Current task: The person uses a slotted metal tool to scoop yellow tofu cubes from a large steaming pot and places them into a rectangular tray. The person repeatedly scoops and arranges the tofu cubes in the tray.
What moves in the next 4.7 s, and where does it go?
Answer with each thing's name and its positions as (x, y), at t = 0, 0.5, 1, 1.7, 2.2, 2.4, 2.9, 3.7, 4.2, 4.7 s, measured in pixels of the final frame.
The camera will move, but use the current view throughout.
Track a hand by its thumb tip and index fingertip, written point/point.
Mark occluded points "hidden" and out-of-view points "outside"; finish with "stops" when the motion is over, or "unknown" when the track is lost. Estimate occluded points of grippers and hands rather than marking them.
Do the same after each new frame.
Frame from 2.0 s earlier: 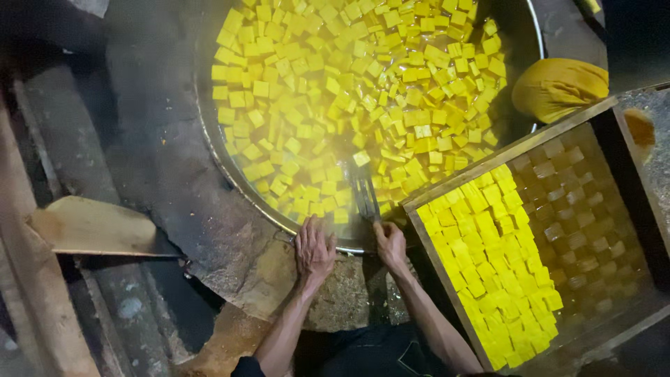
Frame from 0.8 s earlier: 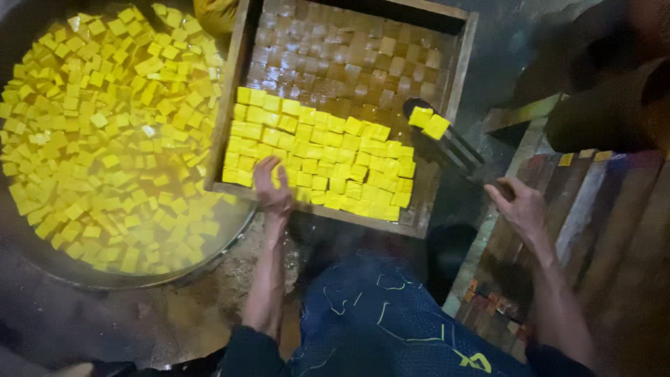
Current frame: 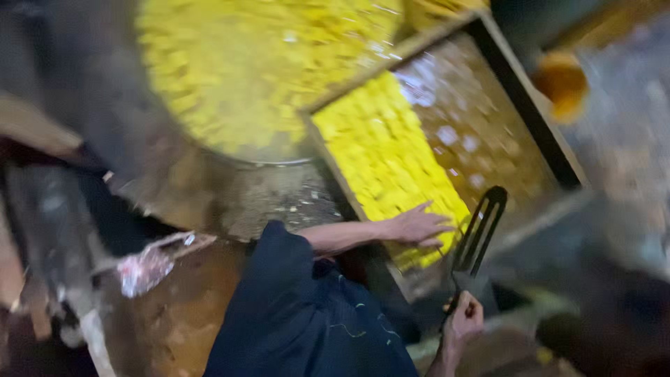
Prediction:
slotted metal spatula: (474, 243) (275, 137) (265, 119) (265, 99) (344, 78) (412, 101) (434, 100) (347, 90) (271, 114) (267, 103)
scoop of yellow tofu cubes: hidden hidden hidden (265, 78) (342, 51) (410, 76) (403, 81) (399, 74) stops
left hand: (440, 239)/(448, 223) (246, 154)/(227, 139) (251, 149)/(230, 137) (247, 149)/(230, 135) (248, 140)/(238, 129) (270, 112)/(263, 99) (364, 84)/(364, 70) (268, 119)/(258, 111) (229, 145)/(212, 134) (223, 143)/(208, 132)
right hand: (465, 291)/(463, 292) (302, 164)/(311, 166) (268, 129)/(277, 134) (271, 120)/(278, 122) (365, 122)/(367, 121) (426, 136)/(432, 139) (441, 140)/(453, 138) (361, 138)/(362, 141) (284, 132)/(295, 135) (284, 126)/(295, 122)

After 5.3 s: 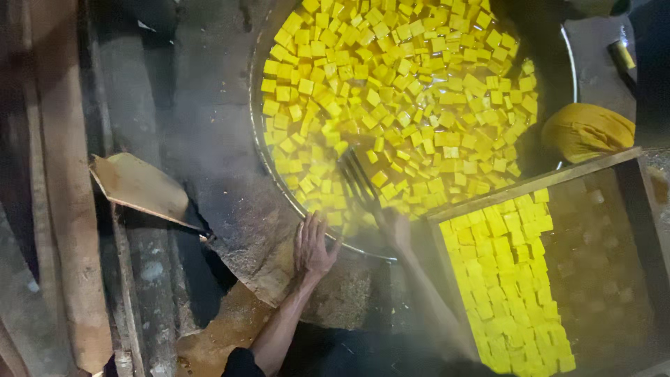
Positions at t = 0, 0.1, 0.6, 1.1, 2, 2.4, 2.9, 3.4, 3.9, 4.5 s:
slotted metal spatula: (362, 186) (364, 188) (363, 169) (366, 190) (342, 180) (356, 184) (359, 181) (368, 186) stops
right hand: (377, 207)/(381, 218) (377, 209)/(382, 219) (374, 196)/(378, 197) (373, 208)/(377, 211) (356, 209)/(355, 217) (365, 218)/(365, 223) (364, 210)/(366, 214) (376, 204)/(379, 204) (379, 208)/(384, 202) (378, 213)/(382, 215)

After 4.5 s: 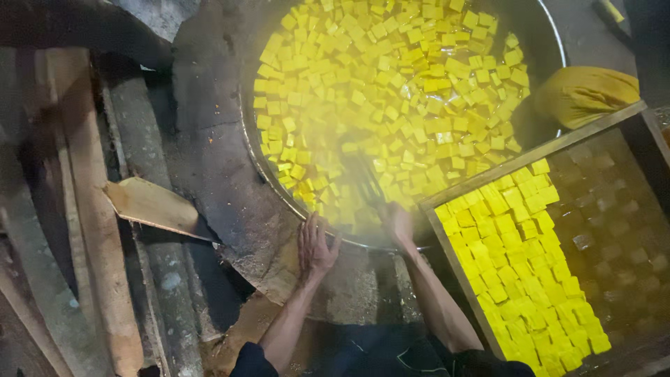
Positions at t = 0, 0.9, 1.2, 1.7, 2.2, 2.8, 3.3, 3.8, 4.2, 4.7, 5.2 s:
slotted metal spatula: (367, 183) (393, 144) (558, 239) (600, 260) (622, 326) (617, 345) (390, 216) (373, 191) (371, 175) (361, 169) (359, 183)
scoop of yellow tofu cubes: hidden (385, 90) (562, 182) (569, 215) (555, 201) (555, 209) stops
scoop of yellow tofu cubes: hidden hidden hidden hidden hidden hidden hidden hidden hidden (346, 143) (355, 163)
left hand: (340, 235)/(323, 218) (329, 226)/(316, 216) (332, 222)/(320, 210) (477, 235)/(475, 219) (545, 199)/(560, 193) (507, 225)/(526, 215) (335, 225)/(320, 208) stops
right hand: (379, 209)/(385, 211) (410, 204)/(412, 200) (571, 297)/(573, 292) (608, 308)/(623, 311) outside outside (421, 259)/(426, 260) (380, 210)/(389, 208) (383, 207)/(392, 205) (372, 191)/(380, 190) (379, 216)/(384, 214)

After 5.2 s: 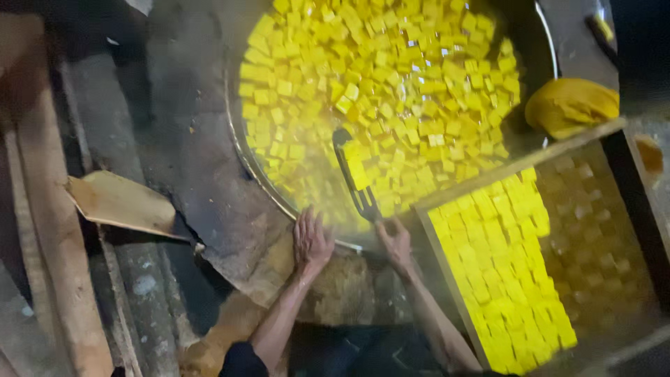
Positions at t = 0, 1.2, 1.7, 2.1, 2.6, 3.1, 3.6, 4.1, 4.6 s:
slotted metal spatula: (358, 186) (445, 181) (588, 319) (609, 311) (624, 354) (609, 294) (382, 211) (380, 193) (374, 187)
scoop of yellow tofu cubes: (356, 165) (459, 159) (603, 299) (591, 292) (585, 293) (574, 289) (563, 284) stops
left hand: (334, 227)/(319, 209) (340, 221)/(332, 204) (460, 259)/(462, 246) (519, 273)/(524, 259) (562, 261)/(585, 253) (387, 237)/(389, 220) (356, 238)/(342, 219) (356, 247)/(343, 227) (358, 244)/(343, 225)
right hand: (377, 222)/(381, 219) (465, 243)/(460, 238) (599, 369)/(603, 366) (598, 359)/(616, 359) outside (597, 347)/(609, 345) (398, 243)/(404, 245) (395, 229)/(406, 224) (389, 220)/(398, 216)

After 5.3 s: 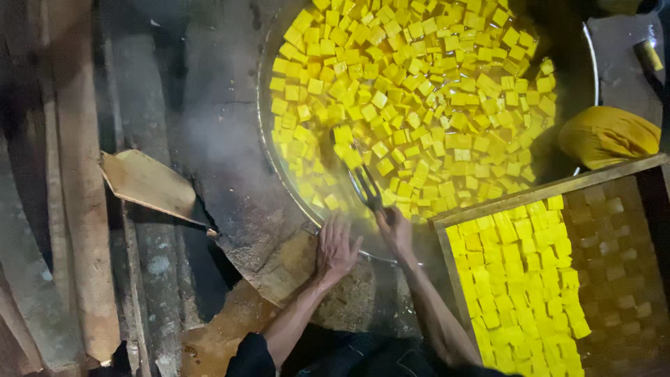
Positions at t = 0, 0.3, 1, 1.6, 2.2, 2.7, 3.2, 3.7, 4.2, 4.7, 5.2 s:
slotted metal spatula: (360, 178) (373, 193) (381, 148) outside outside outside outside outside (398, 233) (395, 220) (386, 200)
scoop of yellow tofu cubes: (348, 148) (366, 171) (372, 120) (593, 353) outside (599, 352) (591, 345) (596, 349) (601, 353) stops
left hand: (360, 239)/(348, 217) (362, 239)/(350, 217) (353, 240)/(345, 222) (403, 246)/(400, 232) (579, 354)/(589, 342) (591, 365)/(618, 364) (625, 370)/(621, 364) (505, 317)/(512, 305) (358, 235)/(350, 224) stops
right hand: (377, 215)/(384, 213) (384, 224)/(392, 224) (390, 190)/(394, 186) outside outside outside outside outside (420, 275)/(429, 274) (410, 251)/(420, 249) (402, 230)/(405, 227)

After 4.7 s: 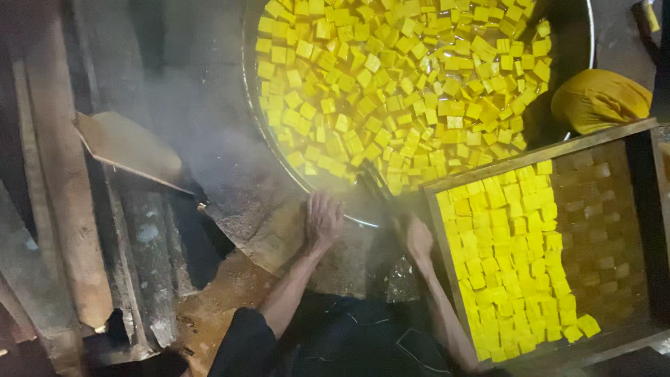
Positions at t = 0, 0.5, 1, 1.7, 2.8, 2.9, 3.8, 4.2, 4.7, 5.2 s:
slotted metal spatula: (379, 191) (370, 170) (354, 157) (373, 178) (590, 240) (583, 242) hidden hidden outside (394, 204)
wooden tray with woven base: (555, 246) (555, 246) (555, 246) (555, 246) (555, 246) (555, 246) (542, 268) (537, 273) (553, 278) (540, 272)
scoop of yellow tofu cubes: hidden (356, 146) (343, 129) hidden (576, 206) (557, 197) (543, 193) stops
left hand: (342, 207)/(336, 195) (340, 205)/(335, 196) (340, 206)/(335, 198) (340, 208)/(335, 197) (444, 175)/(445, 167) (478, 176)/(480, 169) (504, 164)/(488, 139) (491, 174)/(471, 157) (466, 158)/(457, 137) (323, 197)/(307, 180)
right hand: (393, 222)/(403, 220) (385, 201)/(389, 198) (378, 204)/(381, 197) (387, 199)/(393, 199) (587, 285)/(594, 288) (584, 284)/(597, 287) outside outside outside (414, 257)/(413, 259)

